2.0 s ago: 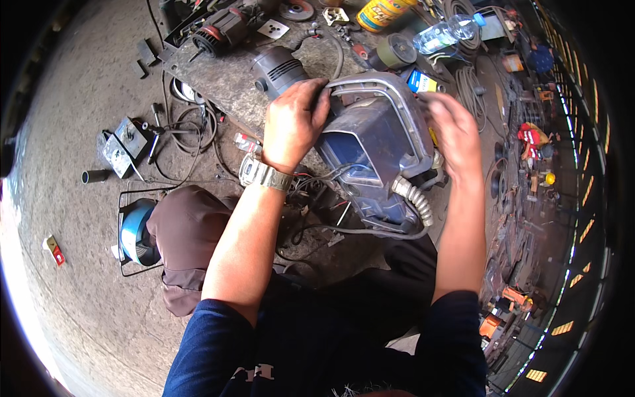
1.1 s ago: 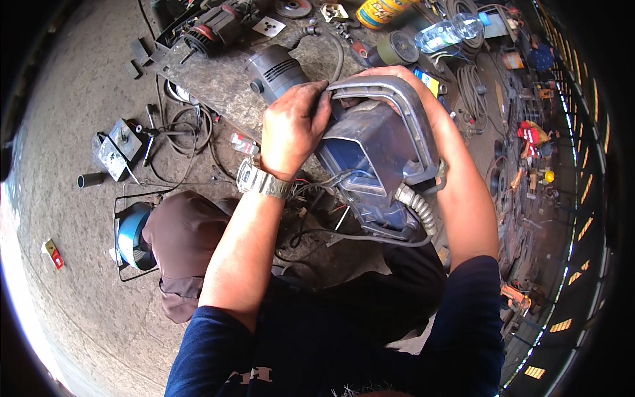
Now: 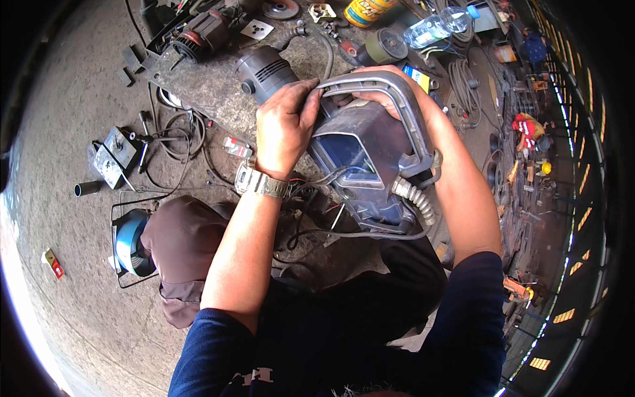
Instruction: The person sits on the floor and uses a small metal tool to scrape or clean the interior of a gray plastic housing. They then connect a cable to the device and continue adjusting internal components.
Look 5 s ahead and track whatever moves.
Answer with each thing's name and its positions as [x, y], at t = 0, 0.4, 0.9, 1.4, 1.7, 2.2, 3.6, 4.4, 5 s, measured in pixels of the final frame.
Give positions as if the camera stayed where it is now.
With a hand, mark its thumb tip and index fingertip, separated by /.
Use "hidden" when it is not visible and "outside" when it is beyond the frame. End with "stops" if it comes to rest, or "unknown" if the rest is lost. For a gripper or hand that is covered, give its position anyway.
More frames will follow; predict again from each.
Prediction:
gray power tool housing with carry handle: [357, 150] [356, 146] [358, 145] [357, 147] [358, 146] [357, 146] [353, 147] [322, 151] [315, 150]
left hand: [318, 92]/[315, 82] [319, 90]/[315, 81] [314, 88]/[316, 77] [312, 88]/[314, 78] [313, 87]/[314, 79] [317, 89]/[315, 80] [311, 94]/[317, 70] [273, 82]/[275, 66] [268, 83]/[267, 68]
right hand: [350, 95]/[342, 89] [351, 91]/[343, 85] [350, 92]/[339, 85] [348, 91]/[337, 84] [350, 93]/[344, 85] [349, 92]/[338, 82] [351, 74]/[335, 75] [437, 165]/[436, 159] [431, 172]/[432, 162]

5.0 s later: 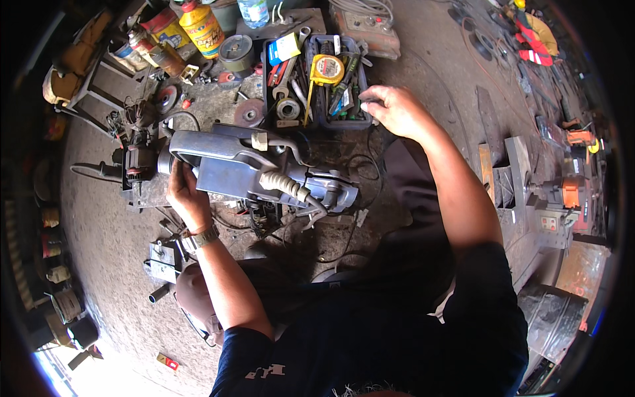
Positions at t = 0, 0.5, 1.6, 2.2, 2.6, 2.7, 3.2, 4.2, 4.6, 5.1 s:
gray power tool housing with carry handle: [258, 175] [254, 178] [259, 168] [259, 161] [255, 159] [236, 173] [239, 170] stops
thin metal rod tool: hidden hidden [287, 53] [248, 80] [182, 149] [181, 150] [187, 139] [191, 126] [190, 146] [190, 139]
left hand: [186, 165]/[179, 156] [183, 168]/[176, 160] [192, 161]/[187, 150] [201, 152]/[193, 142] [204, 145]/[197, 137] stops
right hand: [366, 106]/[363, 96] [321, 108]/[315, 101] [305, 17]/[300, 19] [280, 34]/[267, 24] [185, 145]/[178, 142] [183, 148]/[177, 147] [188, 135]/[183, 130] [189, 129]/[188, 123] [191, 150]/[192, 143] [192, 138]/[192, 131]

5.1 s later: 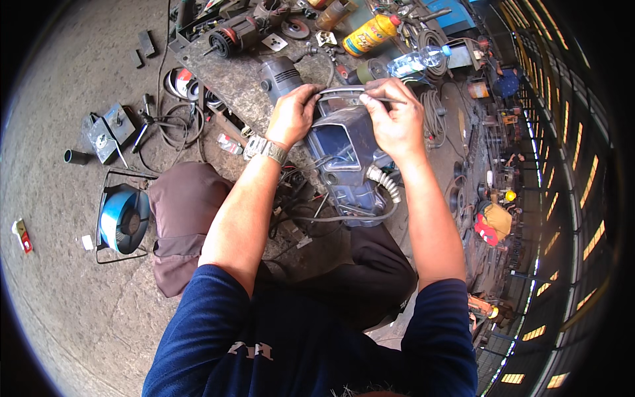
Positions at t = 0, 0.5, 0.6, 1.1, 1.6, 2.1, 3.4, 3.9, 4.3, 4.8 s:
left hand: [318, 96]/[322, 88] [318, 96]/[322, 88] [318, 96]/[322, 88] [326, 104]/[326, 87] [328, 105]/[327, 88] [328, 105]/[327, 88] [319, 96]/[317, 89] stops
right hand: [364, 98]/[372, 97] [360, 108]/[368, 106] [359, 106]/[366, 105] [362, 88]/[368, 89] [357, 102]/[360, 100] [360, 98]/[366, 97] [354, 101]/[357, 99] stops

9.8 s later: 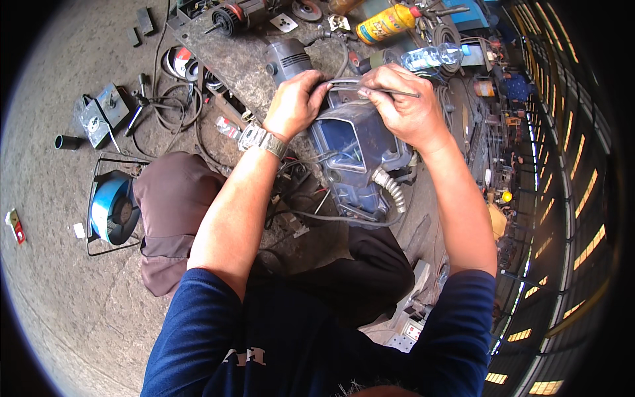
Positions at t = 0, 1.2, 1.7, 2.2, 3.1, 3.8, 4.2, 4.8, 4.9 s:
thin metal rod tool: [373, 89] [377, 77] [377, 75] [378, 75] [370, 74] [370, 74] [370, 72] [375, 69] [376, 69]
left hand: [330, 85]/[324, 79] [350, 128]/[327, 83] [350, 133]/[328, 82] [335, 120]/[328, 81] stops
right hand: [365, 88]/[371, 84] [368, 76]/[372, 73] [369, 75]/[373, 73] [368, 74]/[372, 72] [365, 75]/[369, 72] [364, 73]/[368, 73] [364, 71]/[370, 72] stops

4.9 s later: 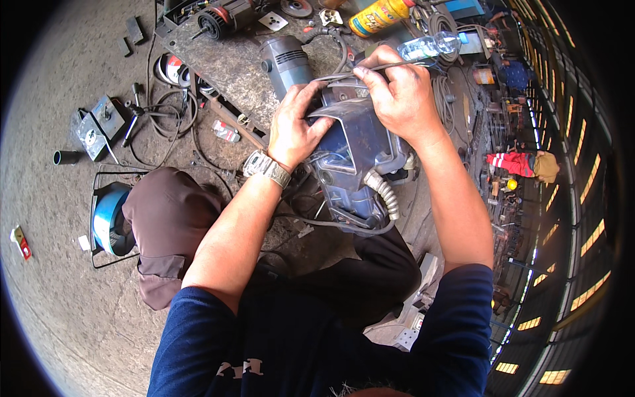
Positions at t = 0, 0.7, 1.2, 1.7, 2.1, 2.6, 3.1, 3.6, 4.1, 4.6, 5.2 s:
thin metal rod tool: [370, 68] [369, 70] [364, 70] [354, 76] [371, 64] [373, 62] [384, 65] [386, 69] [383, 68] [384, 67] [389, 69]
left hand: [327, 120]/[320, 83] [327, 120]/[322, 84] [331, 117]/[322, 85] [325, 119]/[321, 85] [332, 119]/[323, 85] [311, 82]/[313, 73] [317, 90]/[328, 75] [315, 91]/[324, 77] [317, 90]/[321, 78] [321, 90]/[319, 80] [323, 90]/[333, 74]
right hand: [359, 69]/[366, 69] [360, 71]/[362, 70] [354, 72]/[359, 69] [348, 74]/[354, 72] [361, 62]/[367, 61] [360, 60]/[369, 60] [367, 62]/[372, 64] stops

